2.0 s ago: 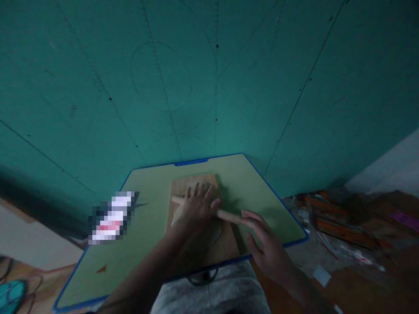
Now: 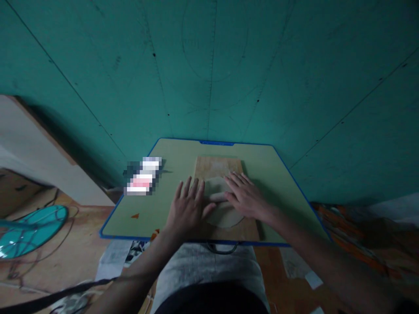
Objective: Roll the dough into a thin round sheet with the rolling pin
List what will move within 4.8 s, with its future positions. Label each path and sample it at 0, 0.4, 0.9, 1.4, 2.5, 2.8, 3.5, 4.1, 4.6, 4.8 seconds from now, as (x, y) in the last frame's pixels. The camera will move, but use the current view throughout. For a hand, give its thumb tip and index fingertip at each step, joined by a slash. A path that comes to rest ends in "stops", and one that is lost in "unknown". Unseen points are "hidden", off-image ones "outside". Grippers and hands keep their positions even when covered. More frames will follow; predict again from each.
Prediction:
wooden rolling pin: (216, 197) (211, 181) (217, 215) (214, 185) (209, 215) (237, 210) (229, 198) (244, 209) (213, 217) (220, 210)
left hand: (212, 204)/(205, 183) (203, 164)/(197, 159) (209, 246)/(203, 213) (208, 179)/(202, 167) (213, 265)/(219, 236) (266, 272)/(273, 273) (200, 197)/(200, 180) (265, 183)/(261, 178) (204, 204)/(210, 188) (204, 207)/(205, 185)
right hand: (225, 194)/(223, 180) (220, 164)/(222, 157) (239, 234)/(232, 208) (222, 176)/(223, 165) (196, 199)/(189, 191) (244, 206)/(233, 191) (232, 242)/(221, 208) (260, 243)/(261, 216) (221, 252)/(211, 228) (231, 219)/(233, 200)

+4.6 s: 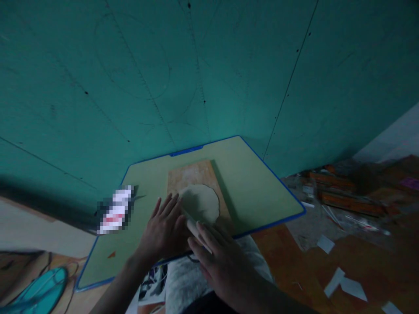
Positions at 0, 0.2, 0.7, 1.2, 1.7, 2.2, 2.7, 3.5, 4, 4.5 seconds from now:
wooden rolling pin: (192, 226) (199, 217) (206, 197) (192, 213) (195, 190) (195, 210) (196, 217) (197, 212) (200, 239) (198, 199)
left hand: (182, 217)/(186, 199) (184, 219)/(180, 197) (191, 187)/(192, 183) (182, 235)/(170, 212) (180, 184)/(180, 180) (188, 234)/(178, 210) (186, 219)/(182, 205) (186, 201)/(179, 191) (192, 258)/(182, 227) (185, 181)/(183, 180)
right hand: (205, 258)/(189, 239) (210, 221)/(209, 203) (215, 187)/(216, 187) (206, 211)/(206, 198) (198, 172)/(203, 171) (209, 212)/(203, 196) (209, 232)/(200, 208) (205, 190)/(204, 181) (216, 237)/(208, 212) (204, 172)/(205, 170)

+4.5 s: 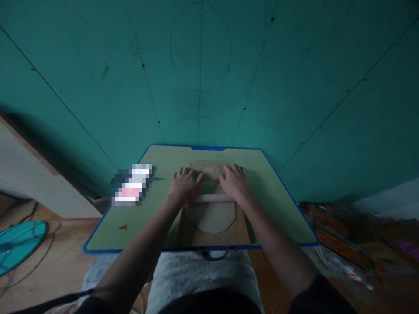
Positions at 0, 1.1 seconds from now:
left hand: (203, 177)/(199, 175) (211, 186)/(209, 179)
right hand: (223, 174)/(223, 172) (223, 186)/(222, 184)

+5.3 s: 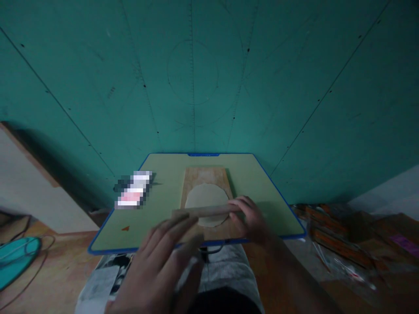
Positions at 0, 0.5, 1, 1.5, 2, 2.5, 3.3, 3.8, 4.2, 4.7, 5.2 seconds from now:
wooden rolling pin: (206, 211) (209, 215) (192, 203) (205, 214) (187, 203) (206, 211) (209, 213) (226, 202) (252, 195) (217, 194) (217, 203)
right hand: (231, 213)/(227, 205) (213, 200)/(206, 191) (178, 184)/(174, 180) (205, 203)/(199, 191) (176, 190)/(173, 183) (203, 192)/(198, 189) (217, 210)/(212, 199) (245, 211)/(241, 206) (262, 209)/(259, 208) (222, 199)/(220, 198) (217, 233)/(208, 221)

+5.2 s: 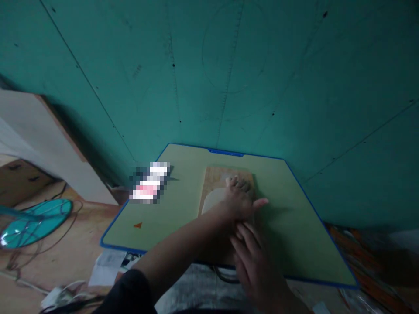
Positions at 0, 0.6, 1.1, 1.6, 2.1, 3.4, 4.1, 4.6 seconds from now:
wooden rolling pin: (237, 214) (205, 218) (215, 224) (220, 224) (214, 202) (174, 210) (228, 201) (233, 213)
round sheet of dough: (219, 204) (219, 204) (219, 204) (219, 204) (219, 204) (226, 215) (217, 216) (217, 216)
left hand: (267, 202)/(253, 194) (224, 197)/(225, 188) (239, 199)/(236, 185) (232, 203)/(232, 184) (206, 212)/(215, 192) (179, 209)/(176, 194) (232, 211)/(240, 189) (238, 257)/(245, 233)
right hand: (236, 253)/(226, 235) (179, 267)/(172, 254) (180, 283)/(177, 255) (206, 271)/(198, 266) (252, 209)/(246, 203) (243, 195)/(240, 198) (243, 187)/(235, 177) (224, 192)/(213, 183)

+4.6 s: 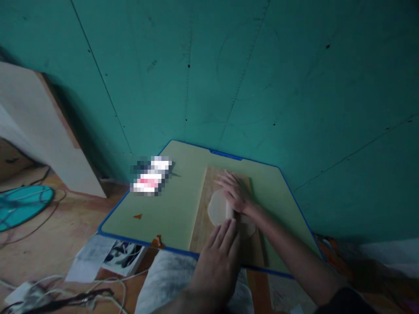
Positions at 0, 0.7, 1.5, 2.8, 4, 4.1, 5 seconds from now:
wooden rolling pin: (230, 212) (209, 207) (203, 205) (226, 212) (217, 215) (209, 206) (221, 223)
left hand: (232, 253)/(240, 231) (211, 245)/(222, 223) (208, 240)/(215, 215) (209, 255)/(236, 240) (219, 251)/(218, 219) (212, 238)/(208, 210) (212, 210)/(211, 192)
right hand: (222, 191)/(212, 182) (200, 183)/(195, 174) (196, 185)/(191, 175) (232, 192)/(225, 186) (217, 202)/(211, 191) (208, 194)/(204, 184) (232, 239)/(225, 218)

